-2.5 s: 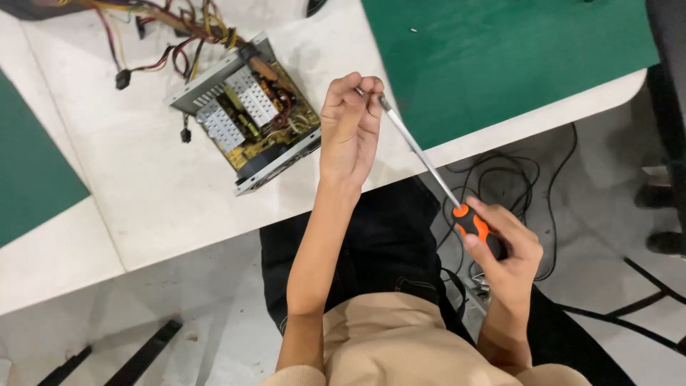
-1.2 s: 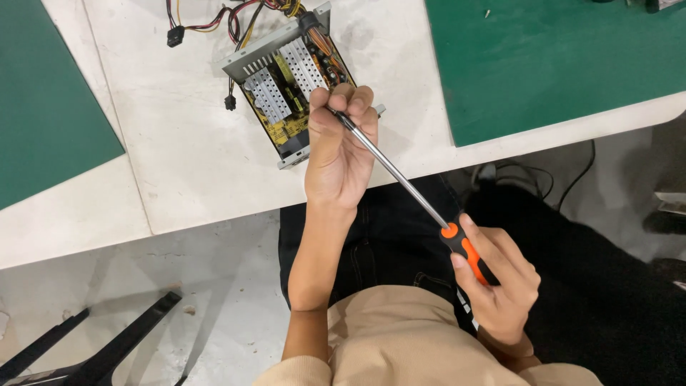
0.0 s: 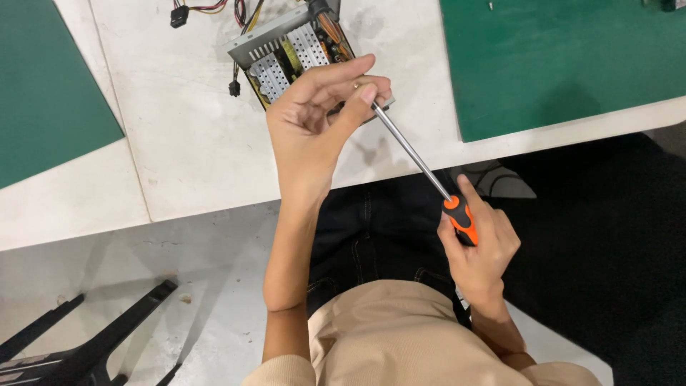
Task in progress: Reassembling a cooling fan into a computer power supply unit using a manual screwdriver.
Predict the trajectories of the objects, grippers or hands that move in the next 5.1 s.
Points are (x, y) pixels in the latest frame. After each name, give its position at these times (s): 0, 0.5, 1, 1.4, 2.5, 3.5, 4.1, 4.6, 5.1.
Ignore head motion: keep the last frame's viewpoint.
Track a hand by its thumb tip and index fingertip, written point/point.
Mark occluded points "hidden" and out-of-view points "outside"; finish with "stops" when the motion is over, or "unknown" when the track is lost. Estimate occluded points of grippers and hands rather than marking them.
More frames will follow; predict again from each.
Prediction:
orange and black screwdriver: (445, 195) (434, 191) (437, 197) (435, 200) (406, 81) (434, 104) (432, 94) stops
open power supply unit with fan and cables: (300, 71) (300, 71) (300, 71) (300, 71) (309, 80) (336, 156) stops
left hand: (372, 91)/(369, 65) (359, 88)/(353, 72) (339, 79)/(349, 77) (344, 75)/(353, 78) (313, 147)/(307, 121) (248, 163)/(311, 158) (319, 190)/(308, 160) (317, 186)/(304, 175) (317, 188)/(315, 159)
right hand: (448, 208)/(465, 185) (434, 203)/(448, 188) (443, 209)/(463, 185) (438, 217)/(462, 187) (373, 112)/(386, 83) (384, 147)/(408, 120) (384, 137)/(407, 110) stops

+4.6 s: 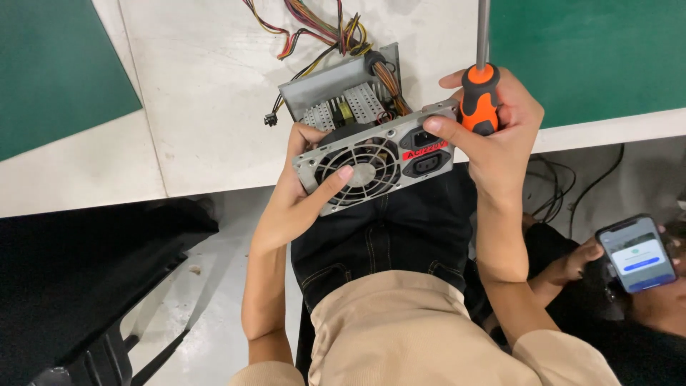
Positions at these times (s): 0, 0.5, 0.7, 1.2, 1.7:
orange and black screwdriver: (481, 68) (482, 66) (482, 65) (525, 98) (554, 173)
open power supply unit with fan and cables: (362, 132) (361, 132) (361, 132) (362, 125) (340, 96)
left hand: (344, 165)/(329, 153) (343, 168)/(343, 135) (342, 168)/(342, 137) (343, 158)/(346, 130) (332, 132)/(323, 101)
right hand: (423, 116)/(454, 91) (424, 115)/(452, 91) (424, 116)/(453, 91) (519, 139)/(540, 107) (584, 187)/(588, 168)

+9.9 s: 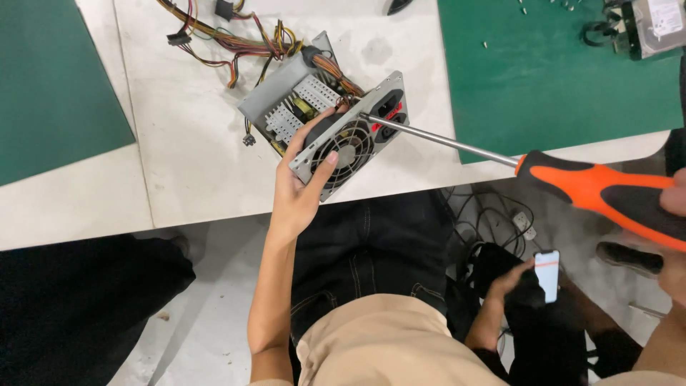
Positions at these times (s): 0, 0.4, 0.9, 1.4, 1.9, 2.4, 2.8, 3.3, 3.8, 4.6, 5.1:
orange and black screwdriver: (523, 166) (513, 177) (509, 180) (500, 186) (500, 191) (514, 182) (513, 182) (515, 175) (514, 184) (517, 180) (511, 184)
small silver screw: (363, 115) (362, 111) (361, 111) (359, 112) (361, 112) (367, 114) (368, 115) (371, 117) (375, 123) stops
left hand: (336, 152)/(332, 114) (335, 149)/(329, 110) (333, 148)/(328, 109) (333, 149)/(327, 109) (335, 149)/(330, 111) (343, 151)/(337, 111) (343, 154)/(336, 113) (349, 156)/(340, 116) (352, 160)/(341, 120) stops
right hand: (655, 208)/(652, 187) (611, 262)/(590, 264) unknown

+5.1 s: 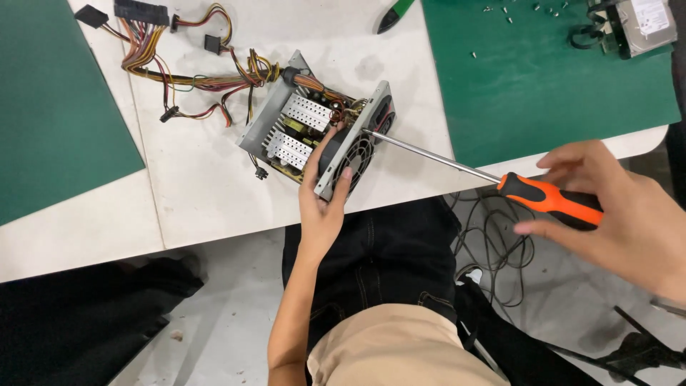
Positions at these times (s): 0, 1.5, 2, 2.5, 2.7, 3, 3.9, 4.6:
orange and black screwdriver: (502, 182) (492, 196) (498, 184) (497, 186) (501, 176) (486, 189) (476, 200) (433, 236)
open power supply unit with fan and cables: (316, 129) (313, 129) (315, 130) (314, 130) (312, 128) (312, 128) (306, 125) (299, 126)
small silver screw: (367, 131) (365, 137) (370, 142) (369, 143) (370, 139) (368, 141) (364, 139) (351, 155)
left hand: (347, 168)/(334, 130) (344, 171)/(333, 136) (348, 174)/(337, 140) (350, 175)/(341, 141) (350, 172)/(340, 138) (348, 171)/(338, 136) (341, 171)/(332, 137) (326, 176)/(322, 141)
right hand: (526, 224)/(551, 166) (545, 213)/(518, 222) (522, 207)/(533, 162) (518, 216)/(529, 158) (514, 201)/(538, 170) (510, 222)/(535, 173) (494, 228)/(511, 194) (464, 241)/(428, 246)

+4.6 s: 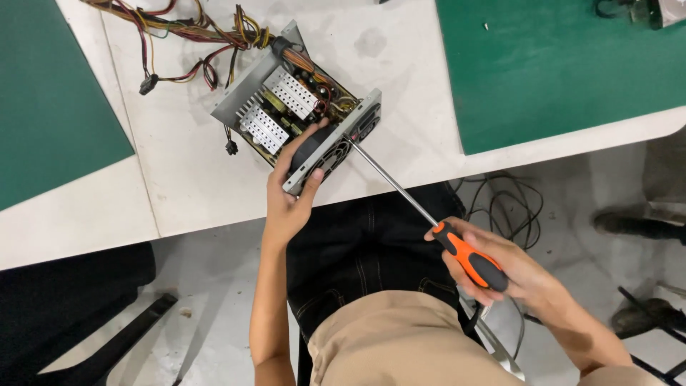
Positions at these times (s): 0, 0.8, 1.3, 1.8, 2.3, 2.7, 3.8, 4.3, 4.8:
orange and black screwdriver: (436, 226) (548, 121) (526, 121) (483, 210) (473, 221) (482, 238) (493, 245) (476, 229) (452, 198)
small silver screw: (486, 26) (486, 26) (495, 24) (399, 110) (369, 126) hidden hidden (377, 143) (378, 63)
left hand: (321, 165)/(316, 127) (364, 170)/(347, 134) (357, 167)/(335, 135) (400, 122)/(408, 93) (369, 124)/(375, 124) (363, 137)/(380, 145) (358, 152)/(389, 158) (330, 167)/(335, 121) (318, 185)/(308, 159)
right hand: (469, 233)/(431, 237) (537, 154)/(563, 117) (520, 151)/(538, 121) (499, 243)/(495, 199) (483, 253)/(490, 220) (497, 270)/(493, 226) (528, 272)/(489, 237) (508, 256)/(471, 224) (460, 237)/(445, 198)

